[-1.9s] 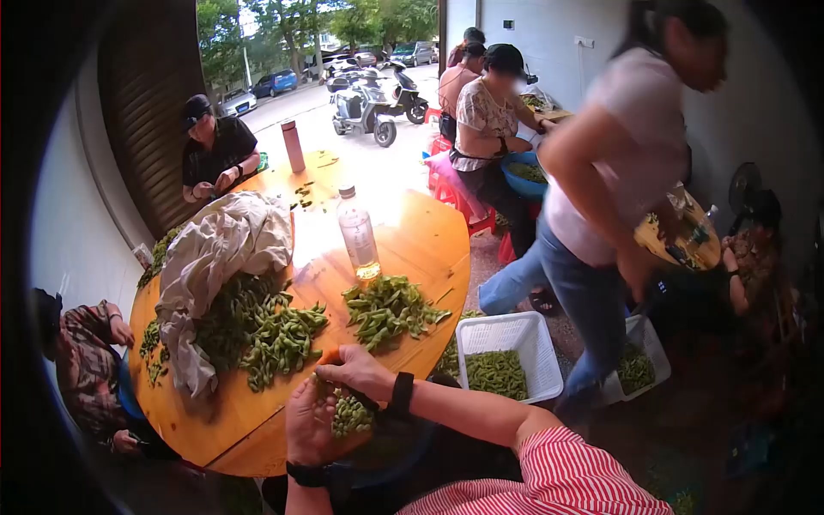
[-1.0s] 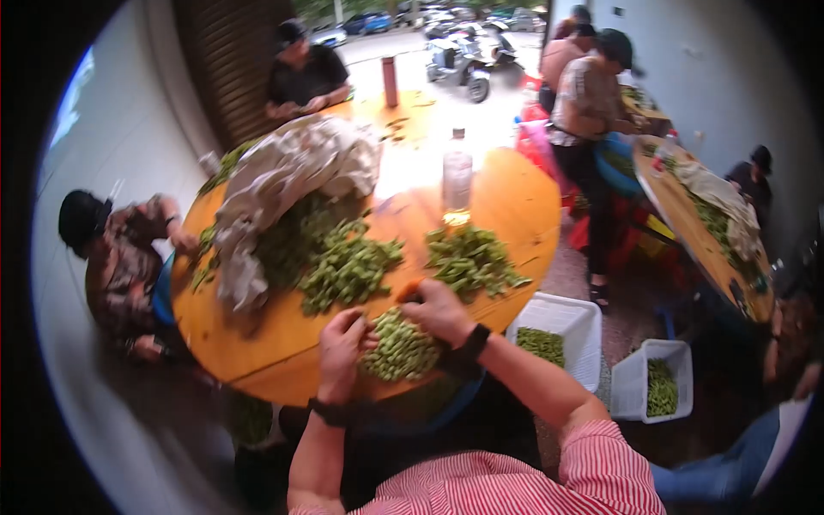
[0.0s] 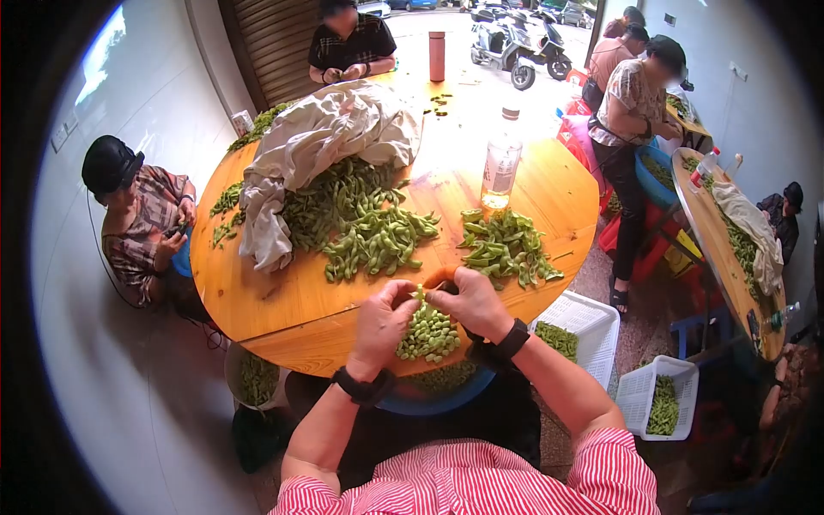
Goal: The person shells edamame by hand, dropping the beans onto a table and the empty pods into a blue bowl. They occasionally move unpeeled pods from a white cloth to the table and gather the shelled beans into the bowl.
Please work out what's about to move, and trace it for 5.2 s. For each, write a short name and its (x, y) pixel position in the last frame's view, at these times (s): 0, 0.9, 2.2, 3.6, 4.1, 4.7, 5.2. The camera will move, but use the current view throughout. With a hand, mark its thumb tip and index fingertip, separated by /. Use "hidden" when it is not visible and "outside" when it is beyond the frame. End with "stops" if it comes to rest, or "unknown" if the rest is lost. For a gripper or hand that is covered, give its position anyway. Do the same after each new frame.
left hand: (415, 302)/(417, 292) (381, 244)/(377, 244) (423, 301)/(420, 299) (402, 282)/(412, 284) (412, 283)/(416, 281) (410, 287)/(410, 285) (407, 286)/(406, 286)
right hand: (433, 291)/(433, 287) (457, 290)/(455, 287) (440, 293)/(438, 291) (426, 300)/(432, 298) (428, 285)/(427, 286) (422, 281)/(418, 287) (425, 290)/(430, 289)

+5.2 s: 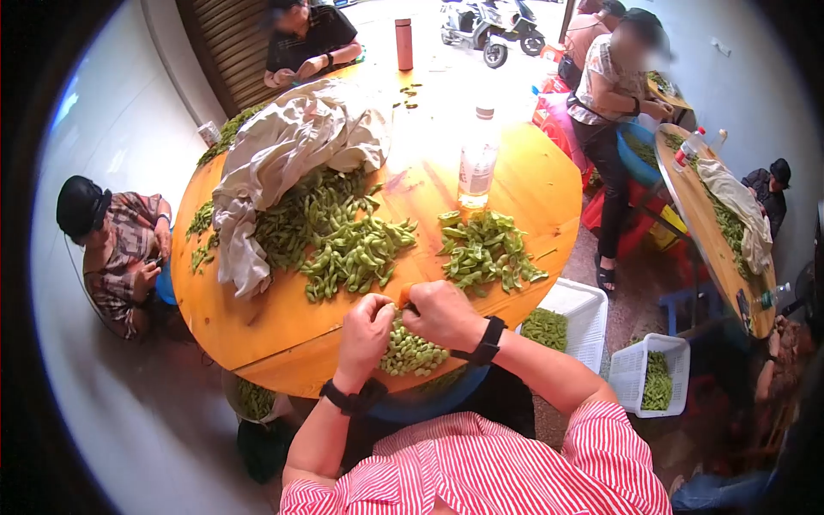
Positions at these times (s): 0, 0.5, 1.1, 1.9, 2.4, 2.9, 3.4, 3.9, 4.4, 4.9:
green edamame pod: hidden hidden (380, 277) (412, 302) (407, 309) stops
left hand: (389, 306)/(388, 305) (392, 323)/(384, 315) (382, 283)/(380, 281) (408, 305)/(405, 301) (398, 306)/(404, 317) (404, 315)/(399, 310) (391, 308)/(402, 316) (390, 300)/(398, 309) (388, 302)/(389, 310) (396, 316)/(393, 310)
right hand: (407, 309)/(412, 307) (468, 256)/(470, 252) (436, 292)/(427, 281) (423, 302)/(423, 295) (418, 309)/(410, 299) (416, 303)/(414, 303) (412, 305)/(409, 312) (407, 303)/(407, 308) (405, 299)/(417, 294) (405, 305)/(402, 300)

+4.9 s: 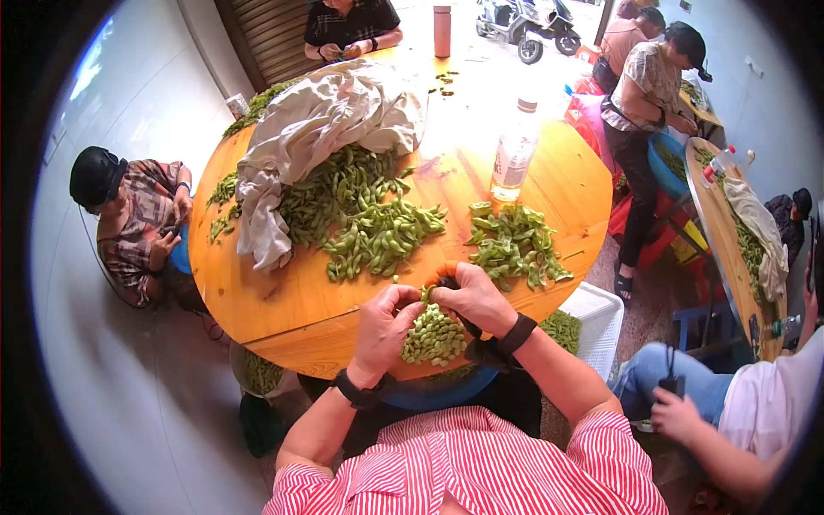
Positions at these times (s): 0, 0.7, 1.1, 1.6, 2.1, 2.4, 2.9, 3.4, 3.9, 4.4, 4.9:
pile of shelled beans: (434, 335) (434, 335) (434, 335) (434, 335) (434, 335) (437, 335) (454, 346) (466, 345) (473, 351) hidden hidden
left hand: (419, 303)/(417, 296) (413, 293)/(420, 297) (413, 302)/(418, 295) (422, 291)/(422, 281) (415, 319)/(407, 295) (434, 331)/(400, 297) (450, 347)/(446, 324) (459, 403)/(467, 388) (479, 339)/(467, 303) (478, 372)/(482, 365) (451, 393)/(452, 387)
right hand: (431, 292)/(427, 286) (430, 295)/(424, 283) (438, 293)/(432, 282) (477, 260)/(480, 255) (499, 376)/(499, 370) (504, 361)/(509, 351) (494, 378)/(498, 375) (498, 394)/(502, 389) stops

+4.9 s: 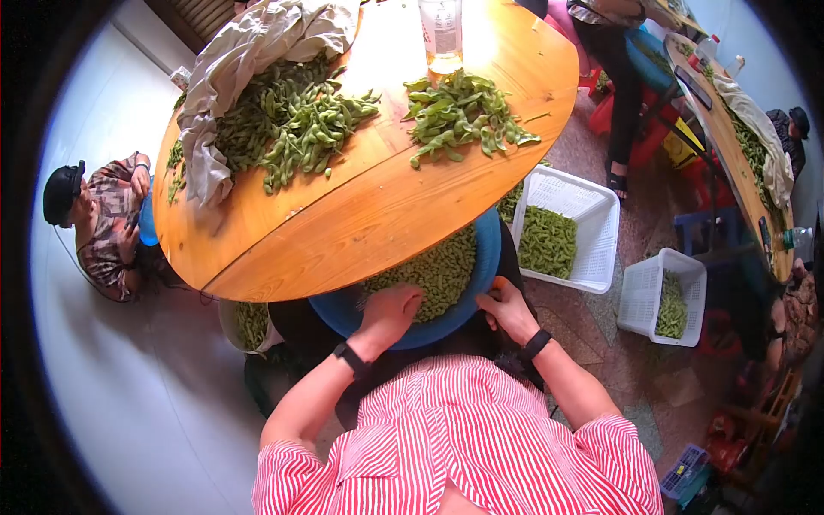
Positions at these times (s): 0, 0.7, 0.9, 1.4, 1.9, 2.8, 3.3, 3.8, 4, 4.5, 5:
blue plastic bowl: (409, 286) (419, 280) (413, 280) (413, 280) (413, 274) (438, 269) (441, 264) (442, 264) (440, 265) stops
left hand: (418, 300)/(420, 293) (435, 285)/(432, 275) (416, 284)/(413, 274) (367, 270)/(365, 256) (381, 329)/(371, 324) unknown
right hand: (477, 298)/(483, 294) (477, 298)/(481, 292) (475, 297)/(480, 291) (475, 291)/(478, 285) (484, 282)/(486, 282) (489, 283)/(489, 280) (492, 279)/(491, 277) (495, 278)/(494, 276) (495, 279)/(494, 277) stops

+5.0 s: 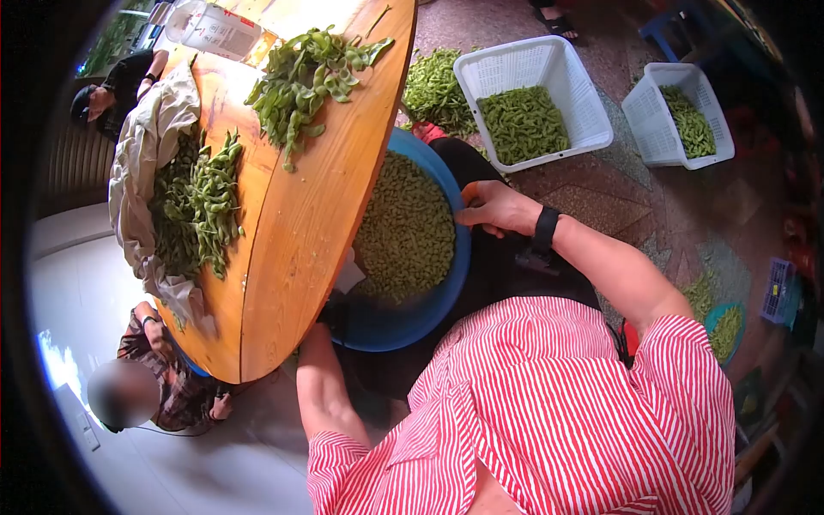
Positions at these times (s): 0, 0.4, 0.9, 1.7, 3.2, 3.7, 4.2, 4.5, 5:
blue plastic bowl: (393, 242) (391, 243) (392, 245) (394, 249) (360, 310) stops
right hand: (457, 218)/(463, 214) (458, 218)/(462, 214) (452, 233)/(459, 206) (448, 204)/(433, 172) (404, 281)/(396, 276) (328, 295)/(321, 292) (310, 271)/(303, 270) stops

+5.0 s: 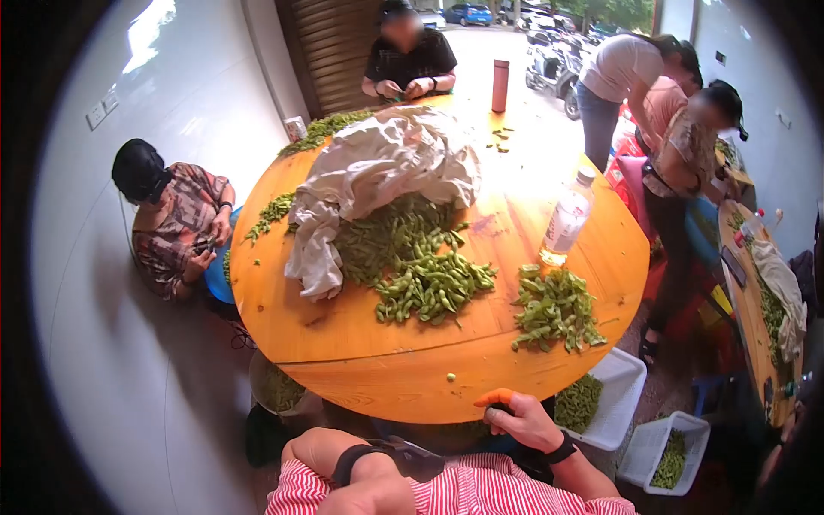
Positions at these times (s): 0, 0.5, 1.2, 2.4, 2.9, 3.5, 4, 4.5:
green edamame pod: hidden hidden (449, 340) (463, 370) (463, 372) (457, 363) (462, 365) (459, 355)
left hand: outside (449, 324)/(461, 303) (453, 350)/(449, 342) (457, 369)/(460, 367) (469, 378)/(464, 371) (451, 356)/(458, 366) (456, 355)/(459, 357) (458, 355)/(465, 344)
right hand: (490, 412)/(480, 405) (485, 415)/(476, 407) (488, 378)/(479, 363) (475, 372)/(476, 368) (473, 372)/(471, 370) (469, 364)/(471, 358) (468, 359)/(467, 350) (467, 348)/(475, 346)

